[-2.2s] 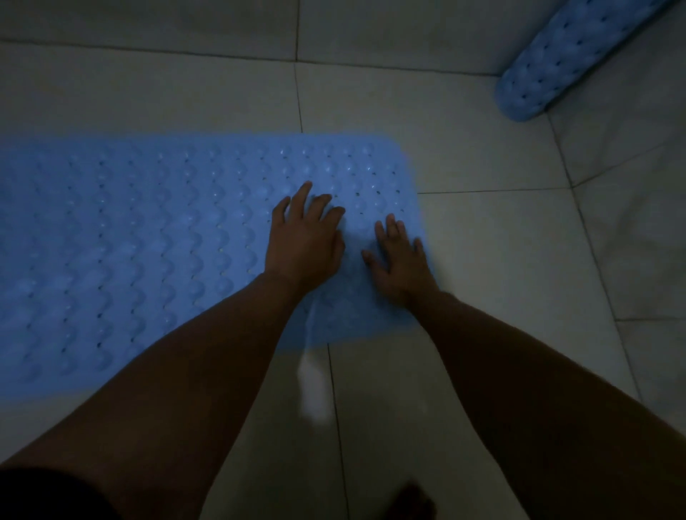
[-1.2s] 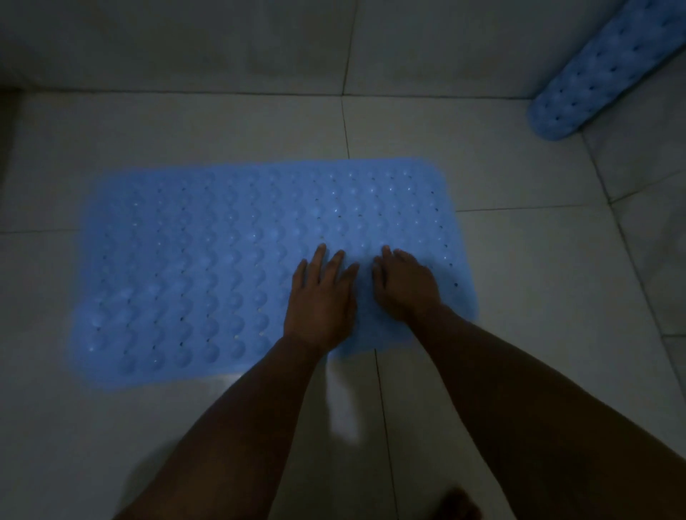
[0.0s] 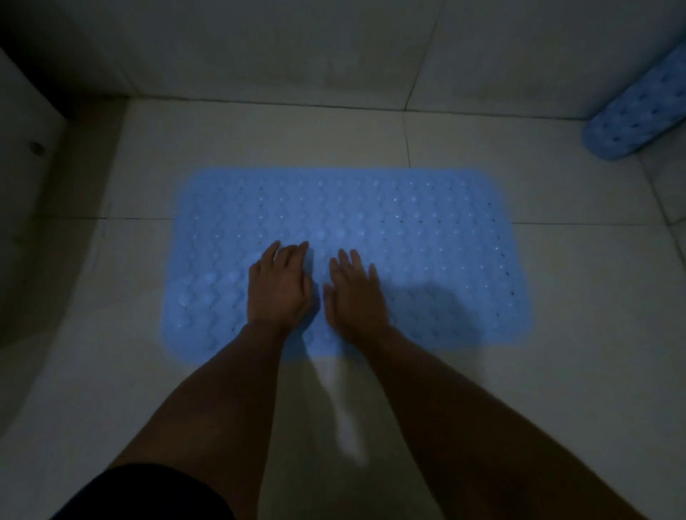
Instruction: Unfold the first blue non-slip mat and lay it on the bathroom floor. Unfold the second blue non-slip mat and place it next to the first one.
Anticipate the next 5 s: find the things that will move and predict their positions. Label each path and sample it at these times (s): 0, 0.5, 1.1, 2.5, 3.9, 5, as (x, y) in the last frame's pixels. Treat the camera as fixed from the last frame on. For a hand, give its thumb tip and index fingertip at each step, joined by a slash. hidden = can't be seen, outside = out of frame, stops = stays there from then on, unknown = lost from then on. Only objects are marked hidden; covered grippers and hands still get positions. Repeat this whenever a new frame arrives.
blue non-slip bath mat: (643, 110) (643, 110) (643, 110) (643, 110) (643, 110) (531, 98)
left hand: (303, 273)/(301, 248) (270, 275)/(265, 248) (320, 301)/(307, 269) (166, 287)/(162, 265) (383, 150)/(363, 136) (616, 33)/outside
right hand: (329, 290)/(335, 271) (313, 298)/(324, 270) (331, 238)/(327, 234) (201, 304)/(223, 266) (472, 123)/(486, 123) (679, 8)/outside

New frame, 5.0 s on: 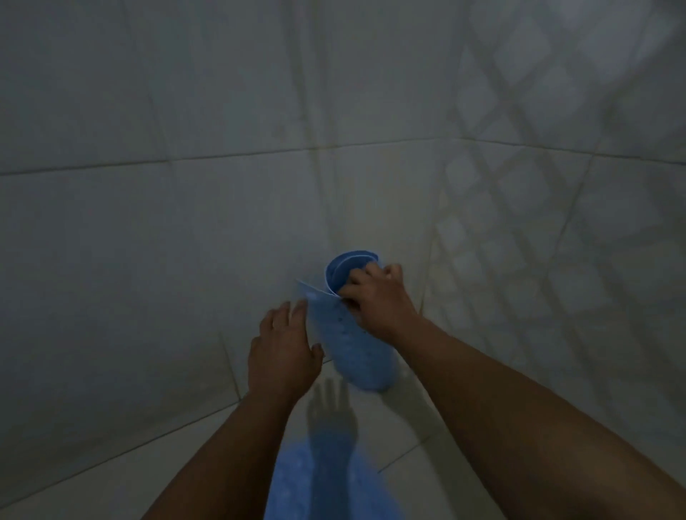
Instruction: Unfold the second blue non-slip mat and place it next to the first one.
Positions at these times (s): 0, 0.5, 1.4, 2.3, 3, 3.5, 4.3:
blue non-slip bath mat: (354, 327) outside hidden hidden hidden hidden hidden
left hand: (321, 338)/(298, 294) (53, 394)/(19, 318) unknown
right hand: (352, 306)/(347, 303) (40, 391)/(56, 357) outside outside outside outside outside

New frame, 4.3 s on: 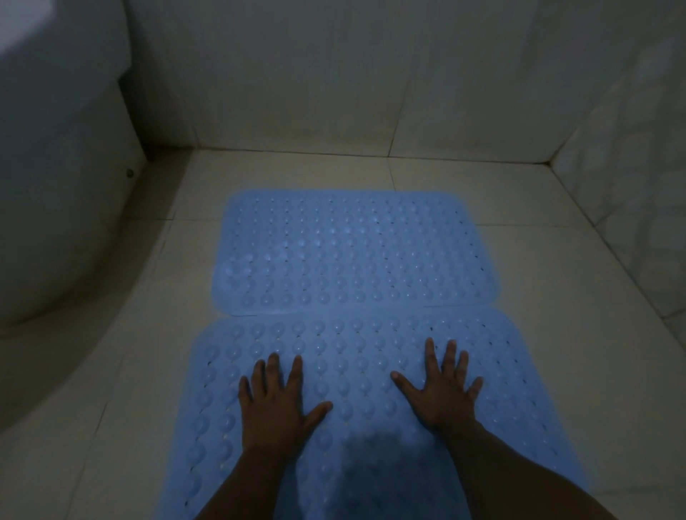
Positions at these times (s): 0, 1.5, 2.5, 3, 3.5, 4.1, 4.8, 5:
blue non-slip bath mat: (364, 413) (372, 413) (373, 394) stops
left hand: (329, 404)/(296, 371) (334, 401)/(302, 360) (273, 363)/(251, 326) (240, 338)/(244, 333) (225, 336)/(226, 320) (323, 349)/(312, 319) (337, 343)/(320, 327) (319, 318)/(312, 314)
right hand: (396, 373)/(433, 341) (400, 374)/(436, 341) (309, 340)/(311, 320) (263, 326)/(266, 313) (240, 365)/(269, 323) (310, 292)/(313, 282) (361, 323)/(361, 321) (340, 333)/(349, 315)

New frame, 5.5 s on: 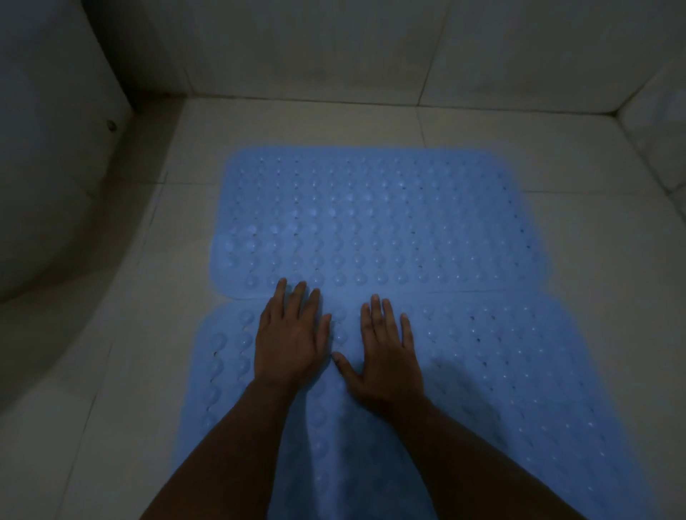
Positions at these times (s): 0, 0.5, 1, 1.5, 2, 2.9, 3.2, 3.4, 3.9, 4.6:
left hand: (324, 316)/(311, 295) (406, 306)/(385, 283) (452, 359)/(423, 312) (437, 303)/(424, 286) (416, 318)/(406, 295) (534, 365)/(512, 314) (546, 350)/(512, 313) (539, 314)/(520, 302) (487, 323)/(481, 294) (491, 338)/(487, 309)
right hand: (338, 352)/(368, 305) (424, 289)/(424, 269) (456, 301)/(453, 291) (462, 312)/(465, 297) (440, 341)/(461, 306) (549, 300)/(538, 295) (564, 307)/(559, 298) (546, 309)/(543, 309) (502, 338)/(530, 303) (523, 368)/(554, 331)

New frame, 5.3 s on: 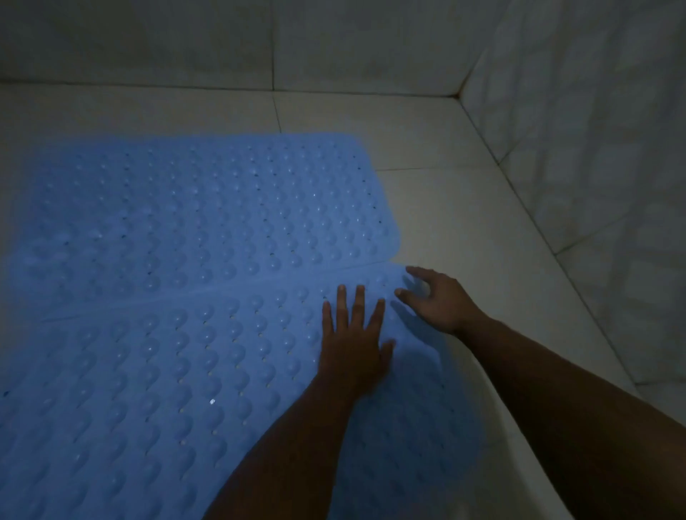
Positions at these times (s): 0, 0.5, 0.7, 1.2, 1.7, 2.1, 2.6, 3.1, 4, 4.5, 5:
left hand: (388, 342)/(375, 305) (393, 358)/(381, 322) (378, 328)/(373, 305) (283, 357)/(281, 326) (255, 334)/(261, 296) (316, 367)/(309, 335) (343, 378)/(321, 322) (243, 351)/(249, 343) (222, 362)/(219, 334) (265, 388)/(237, 337) (150, 369)/(159, 355)
right hand: (397, 293)/(408, 270) (388, 279)/(392, 263) (381, 285)/(381, 279) (302, 354)/(339, 310) (301, 356)/(336, 309) (326, 324)/(328, 310) (332, 301)/(331, 290) (270, 353)/(273, 328) (238, 325)/(251, 320) (255, 303)/(254, 297) (187, 342)/(203, 323)

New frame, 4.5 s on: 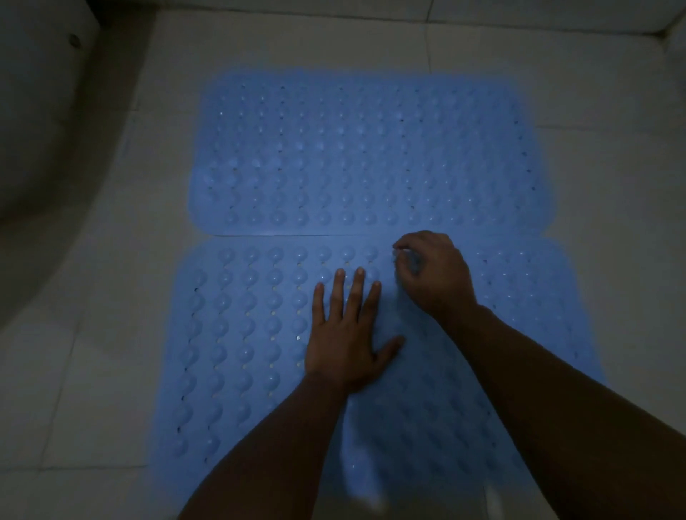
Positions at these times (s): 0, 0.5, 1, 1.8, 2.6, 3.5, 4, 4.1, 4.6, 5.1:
left hand: (399, 337)/(374, 284) (311, 296)/(311, 285) (254, 303)/(253, 279) (320, 328)/(298, 281) (196, 314)/(204, 295) (259, 330)/(231, 281) (267, 339)/(233, 281) (255, 323)/(232, 277) (256, 367)/(234, 313) (241, 352)/(235, 309)
right hand: (403, 254)/(399, 249) (343, 280)/(351, 265) (278, 341)/(312, 295) (312, 258)/(315, 252) (232, 319)/(248, 287) (253, 265)/(255, 258) (270, 266)/(262, 262) (267, 261)/(258, 257) (269, 275)/(264, 270) (256, 291)/(255, 282)

